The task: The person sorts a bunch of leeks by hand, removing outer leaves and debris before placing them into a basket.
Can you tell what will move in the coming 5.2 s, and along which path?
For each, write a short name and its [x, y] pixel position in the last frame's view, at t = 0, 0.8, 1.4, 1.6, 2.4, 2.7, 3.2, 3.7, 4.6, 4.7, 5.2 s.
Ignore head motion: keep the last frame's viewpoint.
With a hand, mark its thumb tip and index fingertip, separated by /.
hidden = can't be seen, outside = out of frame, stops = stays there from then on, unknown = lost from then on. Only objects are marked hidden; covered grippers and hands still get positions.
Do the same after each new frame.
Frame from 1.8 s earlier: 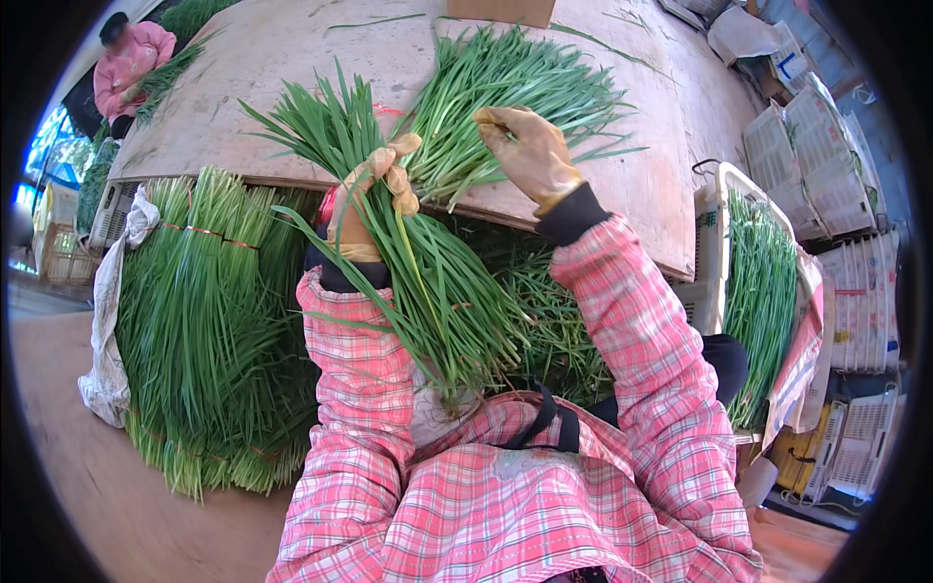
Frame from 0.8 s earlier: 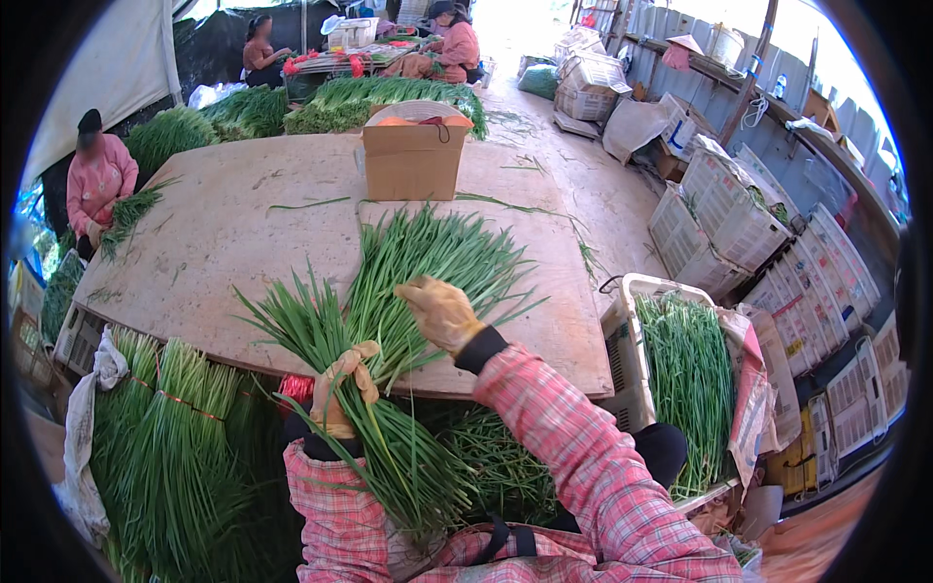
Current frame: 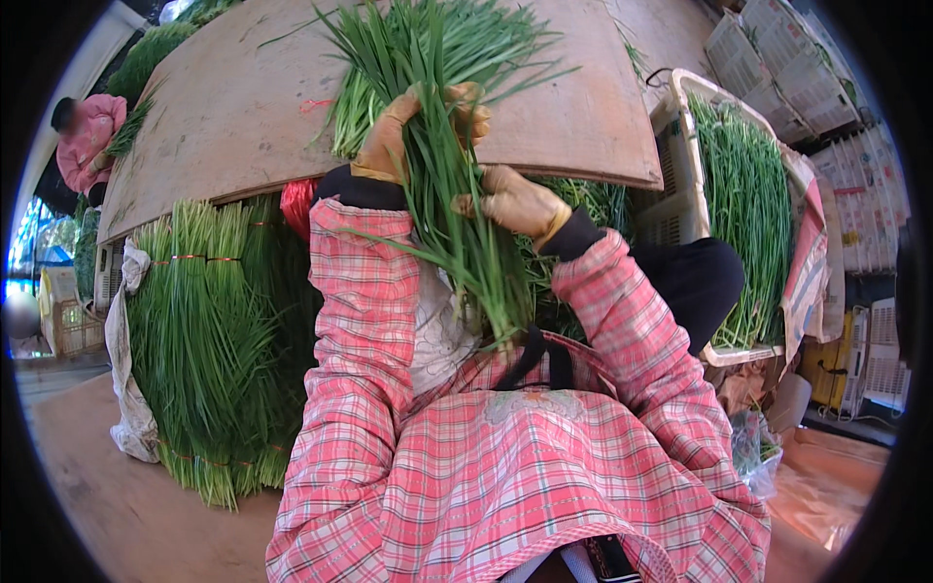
bunch of green leeks: [442, 168] [393, 192] [389, 197] [392, 200] [391, 200] [389, 193] [387, 199] [403, 200] [426, 191] stops
left hand: [431, 82]/[467, 95] [321, 115]/[348, 105] [303, 123]/[325, 121] [315, 119]/[336, 121] [307, 121]/[339, 114] [308, 118]/[334, 119] [294, 132]/[318, 143] [352, 109]/[370, 114] [387, 105]/[410, 112] [389, 107]/[414, 113] [411, 109]/[427, 116]
right hand: [453, 204]/[445, 193] [539, 251]/[542, 236] [586, 258]/[586, 237] [493, 257]/[499, 217] [483, 285]/[481, 263] [529, 267]/[534, 257] [645, 261]/[648, 257] [484, 213]/[479, 175] [498, 172]/[498, 155] [480, 193]/[475, 166] [497, 144]/[497, 132]

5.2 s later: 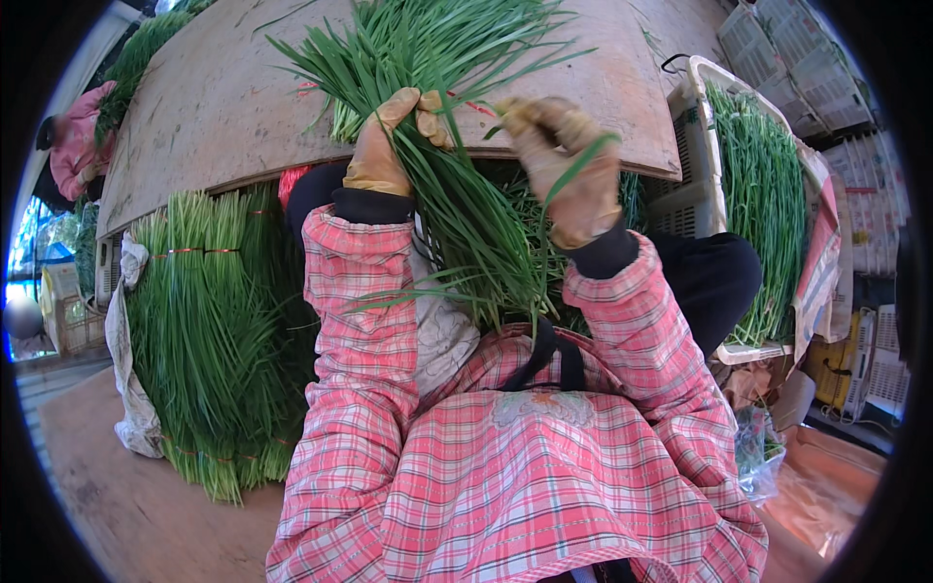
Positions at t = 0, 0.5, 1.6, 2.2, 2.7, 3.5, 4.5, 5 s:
bunch of green leeks: [437, 182] [412, 195] [409, 194] [412, 198] [413, 201] [402, 201] [384, 199] [407, 192]
left hand: [413, 91]/[430, 99] [328, 97]/[352, 93] [313, 104]/[334, 121] [334, 96]/[347, 105] [327, 99]/[340, 105] [276, 121]/[278, 151] [276, 127]/[298, 144] [286, 118]/[284, 144]
right hand: [509, 131]/[509, 117] [605, 209]/[605, 194] [645, 206]/[629, 208] [534, 210]/[518, 183] [740, 173]/[739, 164] [621, 254]/[633, 252] [527, 260]/[532, 247] [535, 247]/[541, 214]

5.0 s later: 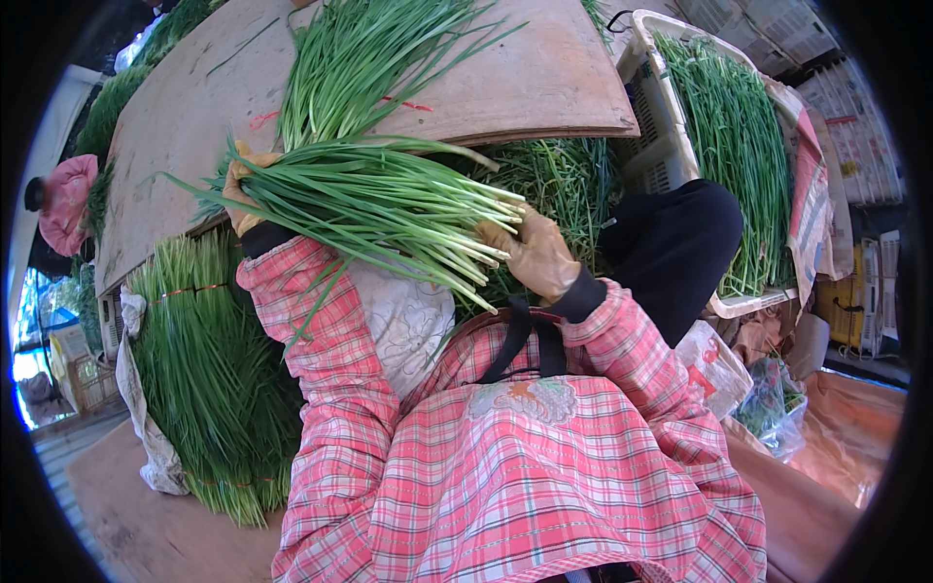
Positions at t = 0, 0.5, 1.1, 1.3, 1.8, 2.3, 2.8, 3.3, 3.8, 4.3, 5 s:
bunch of green leeks: [364, 201] [365, 190] [336, 206] [331, 212] [328, 213] [325, 223] [306, 218] [318, 225] [363, 214] [371, 187] [381, 145]
left hand: [240, 155]/[242, 179] [228, 167]/[245, 159] [211, 161]/[223, 177] [211, 163]/[214, 193] [213, 166]/[220, 171] [226, 163]/[237, 163] [230, 161]/[240, 163] [226, 162]/[234, 173] [240, 163]/[265, 168] [265, 140]/[281, 123] [265, 149]/[270, 140]
right hand: [489, 231]/[492, 196] [509, 200]/[504, 185] [488, 289]/[497, 284] [483, 286]/[492, 285] [512, 238]/[507, 224] [608, 71]/[593, 62] [336, 95]/[320, 84] [412, 233]/[403, 226] [562, 225]/[556, 237] [523, 177]/[517, 179] [459, 252]/[465, 205]

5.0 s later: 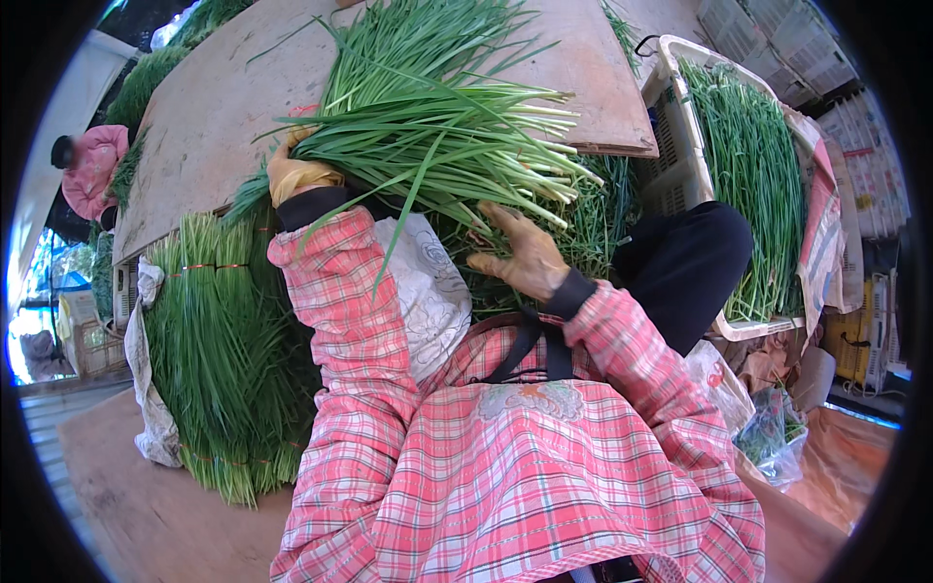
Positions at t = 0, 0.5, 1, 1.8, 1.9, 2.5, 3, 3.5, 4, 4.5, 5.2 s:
bunch of green leeks: [415, 146] [376, 204] [373, 208] [380, 221] [379, 219] [358, 233] [370, 232] [364, 241] [365, 233] stops
left hand: [306, 136]/[311, 128] [260, 214]/[265, 213] [285, 232]/[277, 225] [291, 240]/[279, 231] [294, 244]/[281, 235] [269, 254]/[262, 247] [254, 255]/[261, 252] [273, 254]/[270, 250] [264, 249]/[261, 240] [261, 241]/[263, 235] [269, 234]/[270, 226]
right hand: [481, 253]/[490, 209] [494, 236]/[489, 227] [567, 260]/[571, 235] [531, 293]/[535, 264] [467, 271]/[460, 262] [463, 217]/[471, 203] [554, 218]/[561, 191] [468, 317]/[452, 288] [513, 262]/[493, 239] [448, 307]/[441, 307] [442, 212]/[453, 200]

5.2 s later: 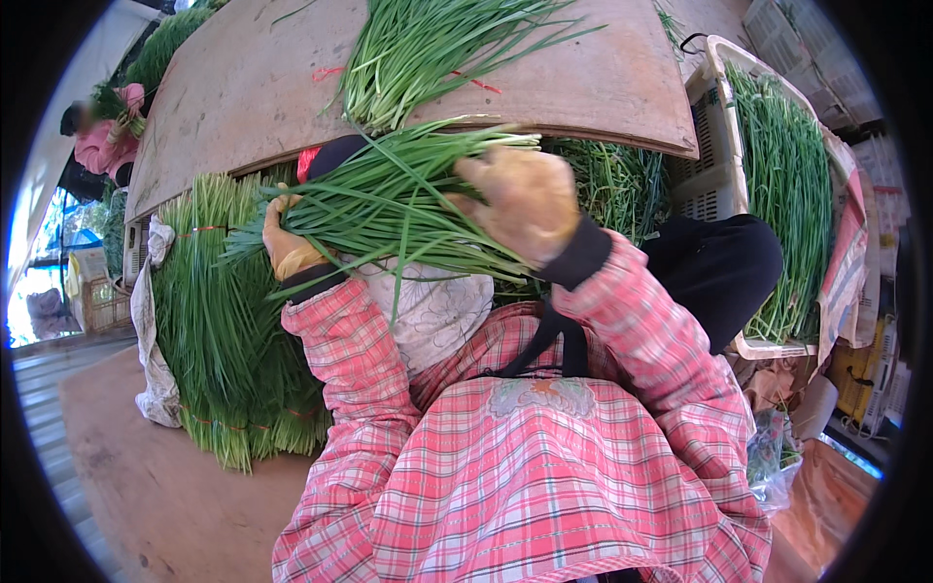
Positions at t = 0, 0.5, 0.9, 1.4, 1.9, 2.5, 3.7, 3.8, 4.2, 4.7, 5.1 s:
bunch of green leeks: [386, 204] [399, 208] [396, 206] [392, 204] [390, 210] [392, 212] [379, 220] [377, 222] [387, 214] [389, 194] [387, 190]
left hand: [283, 201]/[284, 193] [276, 204]/[285, 191] [273, 210]/[281, 196] [269, 207]/[283, 197] [270, 209]/[281, 199] [272, 210]/[279, 198] [268, 230]/[271, 224] [270, 231]/[273, 224] [280, 222]/[281, 213] stops
right hand: [470, 192]/[483, 181] [593, 192]/[597, 167] [618, 179]/[621, 169] [513, 169]/[505, 171] [501, 194]/[506, 176] [510, 184]/[497, 181] [512, 219]/[507, 206] [540, 210]/[535, 200] [528, 241]/[517, 231] [490, 227]/[469, 199] [495, 199]/[476, 178]

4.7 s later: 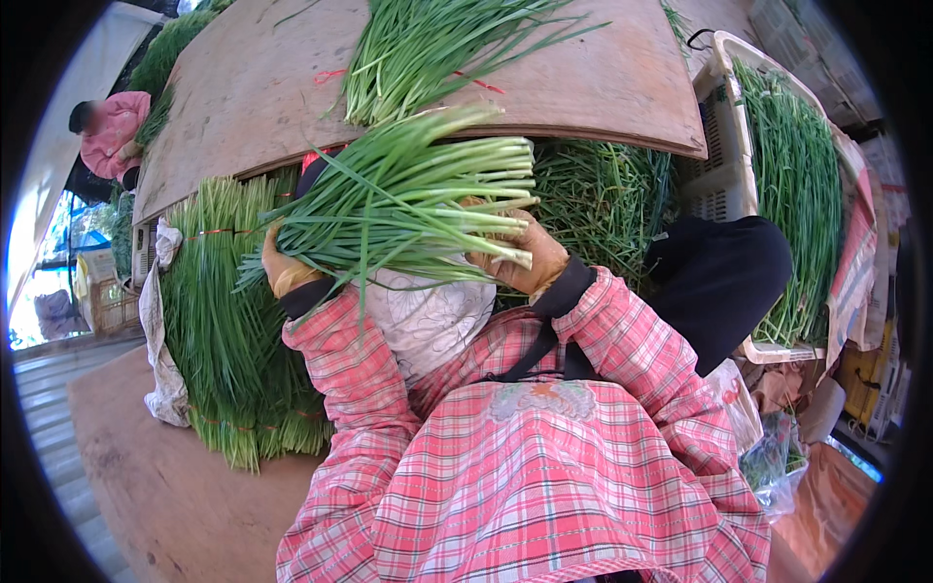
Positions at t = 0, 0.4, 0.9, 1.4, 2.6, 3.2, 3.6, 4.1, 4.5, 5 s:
bunch of green leeks: [391, 197] [389, 193] [398, 214] [389, 218] [479, 145] [586, 147] [581, 156] [578, 160] [575, 165] [596, 169]
left hand: [276, 228]/[286, 214] [278, 226]/[283, 209] [277, 222]/[282, 214] [276, 226]/[280, 218] outside [517, 173]/[586, 203] [561, 218]/[574, 225] [561, 237]/[571, 241] [569, 251]/[579, 248] [548, 293]/[550, 251]
right hand: [491, 230]/[471, 201] [496, 202]/[477, 180] [560, 223]/[530, 195] [525, 224]/[529, 186] [429, 232]/[439, 151] [622, 111]/[582, 105] [620, 227]/[603, 216] [584, 233]/[592, 213] [571, 239]/[574, 224] [590, 210]/[596, 202]

